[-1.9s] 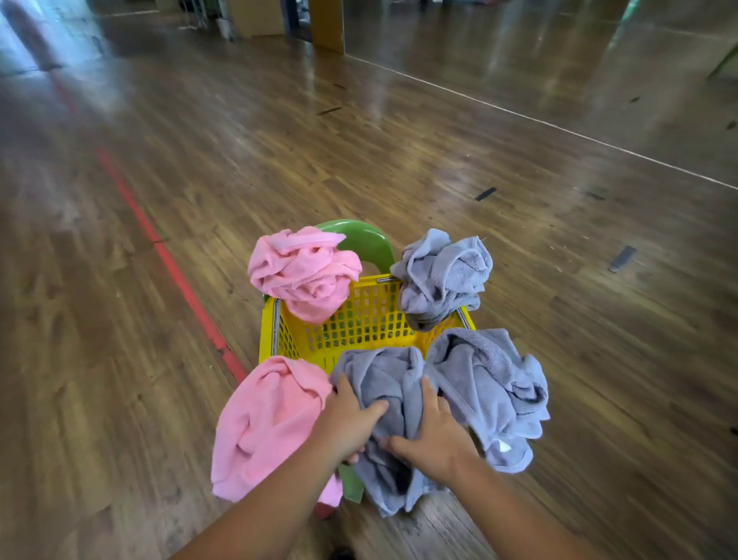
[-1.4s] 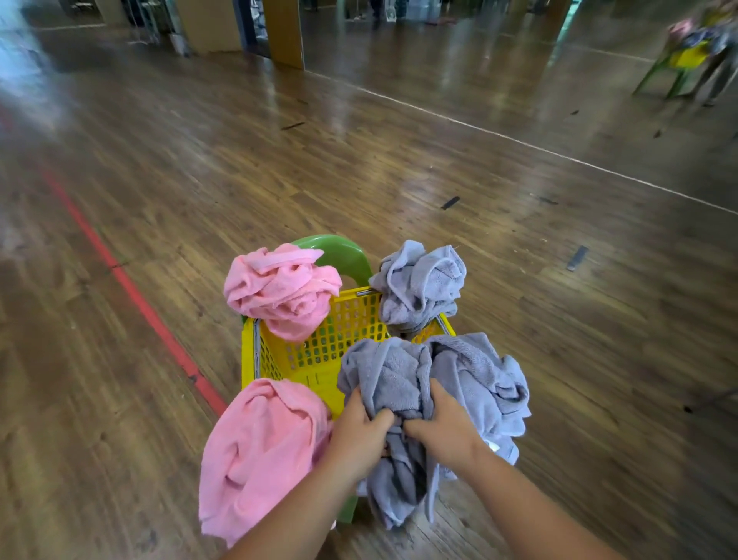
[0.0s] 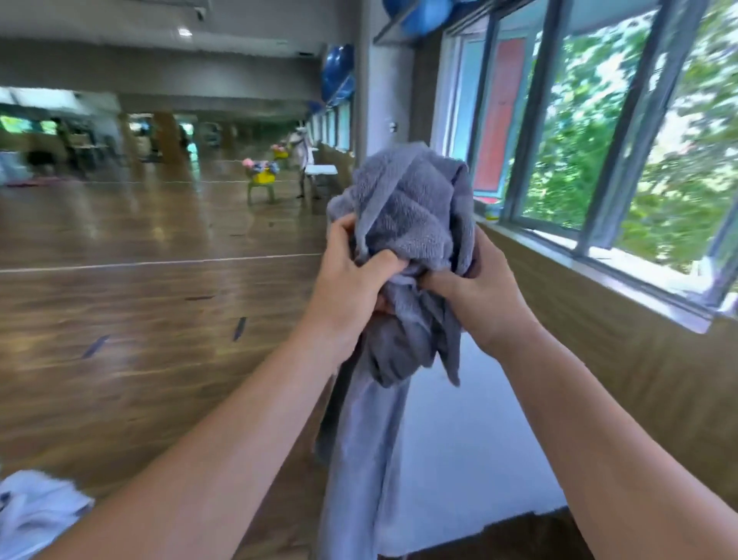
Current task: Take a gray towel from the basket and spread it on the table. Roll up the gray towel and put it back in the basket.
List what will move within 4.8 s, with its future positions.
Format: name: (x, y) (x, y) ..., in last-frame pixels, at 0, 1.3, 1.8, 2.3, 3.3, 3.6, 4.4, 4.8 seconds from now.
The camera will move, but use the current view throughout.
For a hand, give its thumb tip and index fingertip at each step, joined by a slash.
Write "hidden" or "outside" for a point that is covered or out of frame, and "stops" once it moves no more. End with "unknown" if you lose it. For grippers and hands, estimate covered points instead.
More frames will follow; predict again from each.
gray towel: (404, 260) (444, 423) (416, 282) (395, 177) (402, 335) (409, 357) (417, 393) (426, 349)
left hand: (399, 264)/(380, 229) (392, 362)/(382, 369) unknown
right hand: (420, 280)/(426, 234) (555, 354)/(554, 355) unknown

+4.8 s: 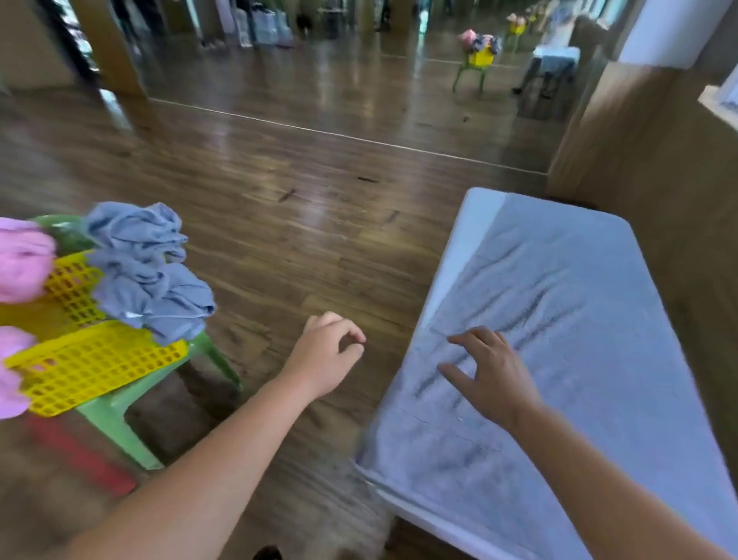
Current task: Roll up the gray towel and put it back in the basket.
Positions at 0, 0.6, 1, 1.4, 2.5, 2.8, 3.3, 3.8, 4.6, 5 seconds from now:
gray towel: (559, 352) (559, 352) (559, 352) (559, 352) (575, 352) (563, 357) (540, 335) outside stops
left hand: (359, 345)/(362, 342) (243, 225)/(244, 226) (359, 187)/(360, 189) (430, 165)/(430, 167) (522, 201)/(530, 199) (513, 203)/(524, 199) (475, 192)/(486, 188) (515, 178)/(537, 187) (244, 496)/outside outside
right hand: (441, 365)/(449, 343) (314, 245)/(321, 240) (410, 219)/(413, 215) (465, 196)/(469, 194) (508, 205)/(515, 218) (497, 225)/(509, 226) (458, 214)/(473, 211) (483, 202)/(505, 215) (122, 472)/(64, 555) outside

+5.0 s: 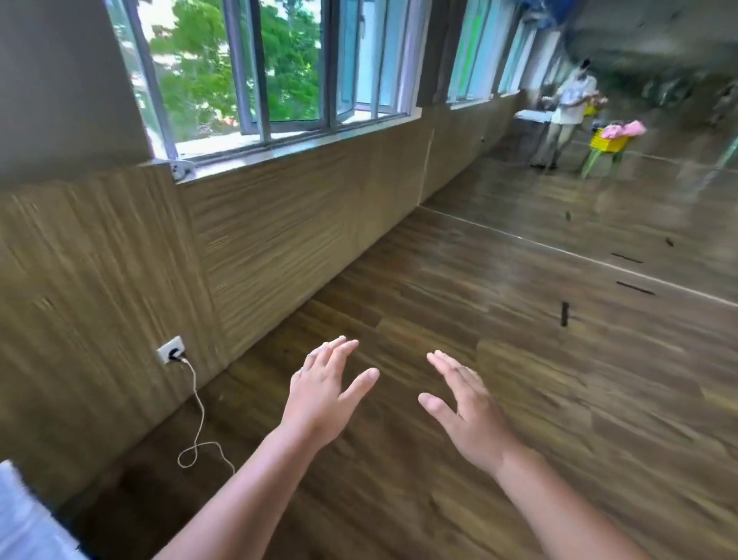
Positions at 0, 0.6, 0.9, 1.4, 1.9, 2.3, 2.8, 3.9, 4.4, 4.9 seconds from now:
gray towel: (25, 525) (25, 525) (25, 525) (25, 525) outside outside outside outside outside outside
left hand: (373, 369)/(356, 338) (242, 293)/(206, 288) (152, 338)/(93, 355) (1, 479)/outside (49, 525)/outside outside outside outside outside outside
right hand: (425, 393)/(428, 354) (265, 294)/(250, 264) (174, 343)/(126, 314) (57, 482)/outside (54, 519)/outside outside outside outside outside (0, 467)/outside

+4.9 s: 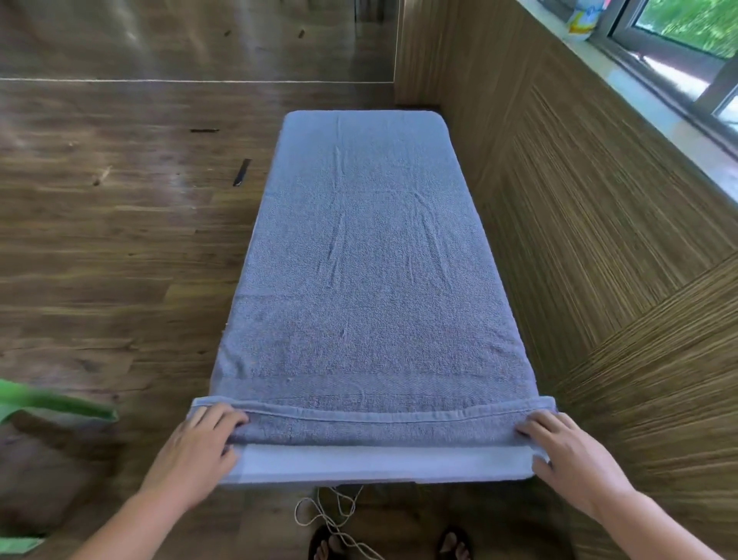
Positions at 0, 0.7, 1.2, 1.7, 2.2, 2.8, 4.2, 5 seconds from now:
left hand: (228, 455)/(240, 431) (224, 418)/(230, 413) (237, 427)/(246, 422) (247, 394)/(258, 379) (284, 411)/(286, 417) (263, 415)/(273, 395) (238, 386)/(245, 377) (255, 388)/(264, 376)
right hand: (542, 480)/(522, 445) (529, 401)/(522, 403) (531, 441)/(532, 432) (515, 395)/(497, 381) (467, 412)/(467, 421) (519, 433)/(503, 400) (513, 378)/(504, 377) (510, 379)/(504, 374)

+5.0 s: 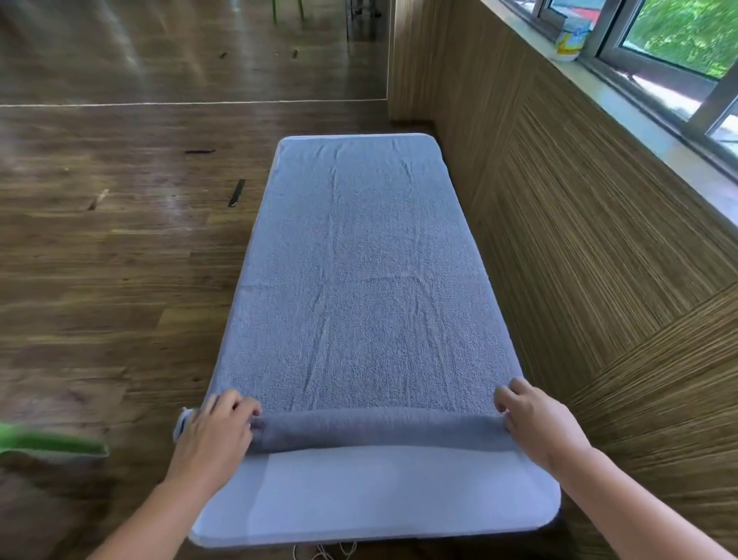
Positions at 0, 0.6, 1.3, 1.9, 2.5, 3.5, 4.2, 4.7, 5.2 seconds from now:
gray towel: (363, 294) (365, 306) (365, 305) (367, 305) (367, 303) (370, 323) (373, 326) (371, 320) (371, 330)
left hand: (244, 438)/(253, 425) (248, 446)/(250, 450) (260, 446)/(266, 447) (269, 446)/(276, 438) (277, 448)/(283, 427) (269, 447)/(267, 452) (274, 450)/(272, 448) (280, 453)/(284, 428) (278, 433)/(283, 424)
right hand: (513, 420)/(506, 415) (500, 434)/(509, 445) (478, 431)/(485, 433) (486, 444)/(484, 446) (486, 452)/(474, 431) (474, 430)/(484, 435) (476, 432)/(482, 435) (484, 445)/(479, 437) (484, 427)/(471, 420)

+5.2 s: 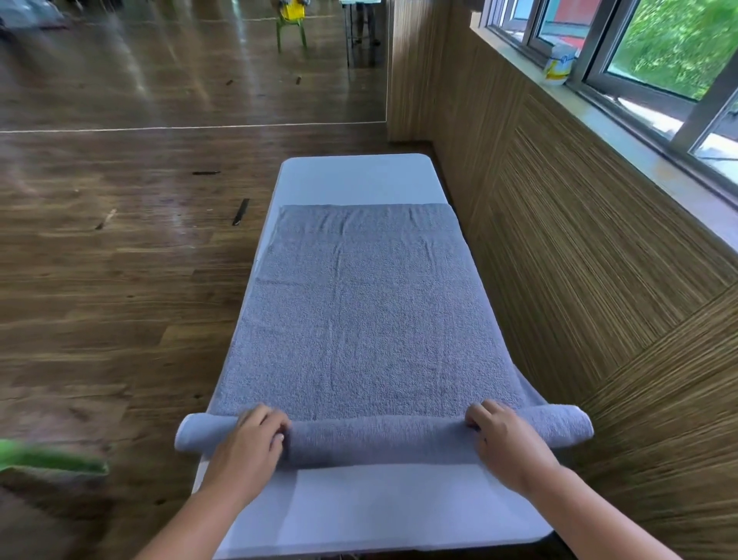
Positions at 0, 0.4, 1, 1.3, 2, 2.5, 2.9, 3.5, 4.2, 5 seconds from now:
gray towel: (371, 341) (371, 349) (372, 340) (375, 360) (377, 369) (376, 359) (378, 374) (379, 381) (380, 376) (385, 390)
left hand: (280, 443)/(285, 434) (282, 460)/(277, 457) (281, 461)/(287, 435) (277, 450)/(280, 450) (282, 455)/(278, 457) (291, 470)/(296, 437) (288, 441)/(293, 442) (290, 459)/(284, 457) (287, 465)/(297, 444) (295, 449)/(294, 445)
right hand: (483, 436)/(470, 429) (470, 439)/(477, 446) (486, 455)/(476, 438) (475, 440)/(480, 444) (477, 453)/(492, 463) (484, 469)/(475, 449) (474, 439)/(484, 450) (475, 461)/(491, 463) (489, 467)/(490, 459) (490, 469)/(501, 465)

